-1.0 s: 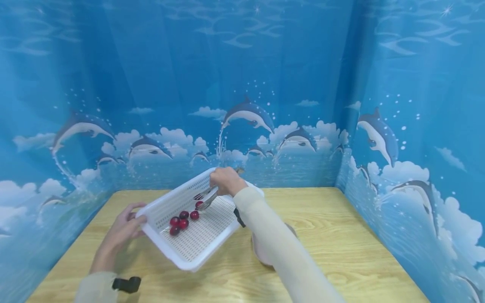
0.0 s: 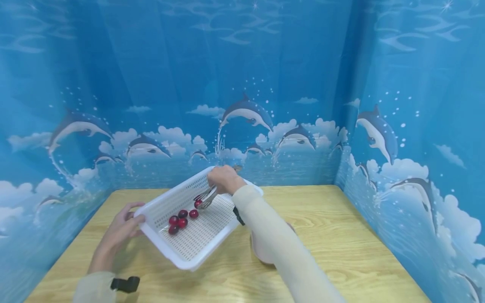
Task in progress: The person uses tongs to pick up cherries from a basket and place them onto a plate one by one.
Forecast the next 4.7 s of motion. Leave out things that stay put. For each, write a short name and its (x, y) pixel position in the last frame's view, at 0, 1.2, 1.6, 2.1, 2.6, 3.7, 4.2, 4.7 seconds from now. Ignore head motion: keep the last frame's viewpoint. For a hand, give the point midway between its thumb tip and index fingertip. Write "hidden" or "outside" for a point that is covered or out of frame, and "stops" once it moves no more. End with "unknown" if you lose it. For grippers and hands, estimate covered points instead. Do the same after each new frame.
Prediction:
metal tongs: (210, 195) (218, 194) (222, 194) (226, 195) (232, 194) (259, 196) (268, 198) (278, 198)
red cherry: (198, 204) (195, 204) (198, 205) (200, 204) (206, 204) (229, 204) (238, 204) (245, 205)
right hand: (214, 189) (220, 194) (224, 195) (227, 195) (234, 194) (261, 198) (271, 198) (279, 200)

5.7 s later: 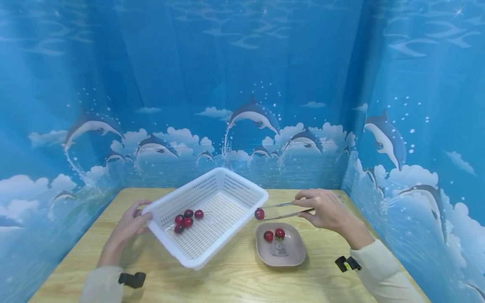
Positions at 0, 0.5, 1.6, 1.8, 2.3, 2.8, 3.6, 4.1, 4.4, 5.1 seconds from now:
metal tongs: (292, 209) (297, 218) (296, 232) (296, 232) (301, 218) (295, 207) (255, 199) (239, 197) (229, 196) (217, 199)
red cherry: (259, 214) (263, 226) (267, 241) stops
right hand: (294, 212) (296, 221) (297, 233) (297, 233) (294, 221) (288, 210) (255, 199) (240, 197) (231, 196) (217, 198)

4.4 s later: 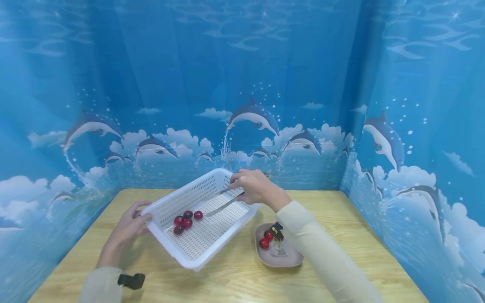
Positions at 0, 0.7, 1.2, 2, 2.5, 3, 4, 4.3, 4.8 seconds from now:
metal tongs: (228, 197) (216, 199) (211, 202) (213, 203) (217, 201) (218, 200) (228, 198) (230, 198) (239, 197)
red cherry: (199, 215) (199, 215) (197, 215) (199, 215) (201, 214) (200, 212) (203, 209) (205, 209) (213, 207)
right hand: (230, 196) (216, 198) (212, 200) (216, 200) (220, 200) (220, 199) (228, 198) (231, 199) (241, 198)

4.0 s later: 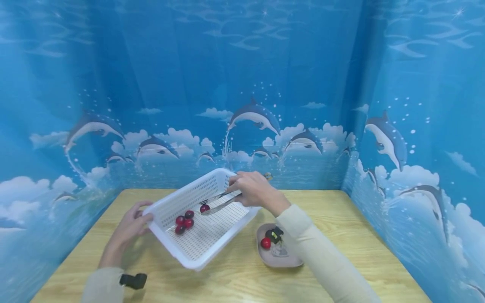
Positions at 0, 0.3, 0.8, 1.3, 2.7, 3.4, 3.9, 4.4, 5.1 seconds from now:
metal tongs: (229, 198) (231, 198) (241, 198) (251, 199) (285, 202) (301, 215) (310, 224) (316, 228) (315, 232)
red cherry: (205, 209) (206, 209) (214, 208) (223, 207) (252, 208) (269, 221) (279, 229) (285, 236) (285, 241)
right hand: (229, 198) (232, 199) (242, 198) (252, 198) (286, 204) (302, 218) (312, 226) (315, 231) (313, 234)

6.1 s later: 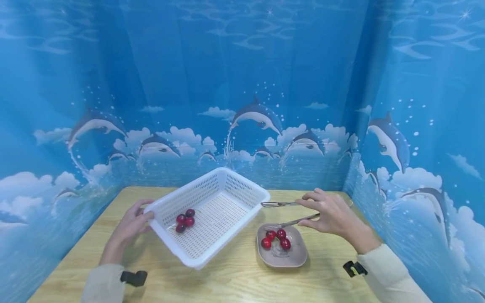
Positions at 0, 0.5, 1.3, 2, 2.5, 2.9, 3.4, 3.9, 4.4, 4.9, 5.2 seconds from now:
metal tongs: (302, 211) (279, 198) (238, 193) (214, 196) (201, 205) (195, 211) (194, 211) (204, 204) (211, 202) (218, 204) (220, 204)
dark red cherry: (180, 228) (180, 228) (180, 228) (180, 228) (180, 228) (180, 228) (180, 227) (182, 221) (187, 219) (193, 219) (196, 219)
right hand: (296, 215) (272, 201) (237, 191) (214, 196) (199, 206) (195, 210) (199, 211) (204, 203) (213, 203) (218, 206) (221, 206)

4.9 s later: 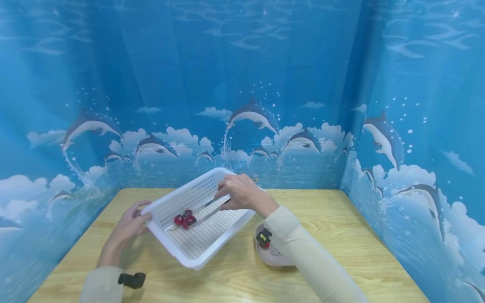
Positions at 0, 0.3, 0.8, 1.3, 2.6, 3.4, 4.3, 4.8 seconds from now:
metal tongs: (215, 205) (218, 204) (225, 204) (230, 204) (262, 205) (279, 207) (296, 217) (300, 224)
dark red cherry: (191, 220) (194, 220) (198, 220) (203, 220) (230, 218) (244, 220) (264, 229) (270, 237)
right hand: (216, 206) (219, 206) (225, 206) (230, 206) (260, 207) (275, 210) (293, 220) (298, 227)

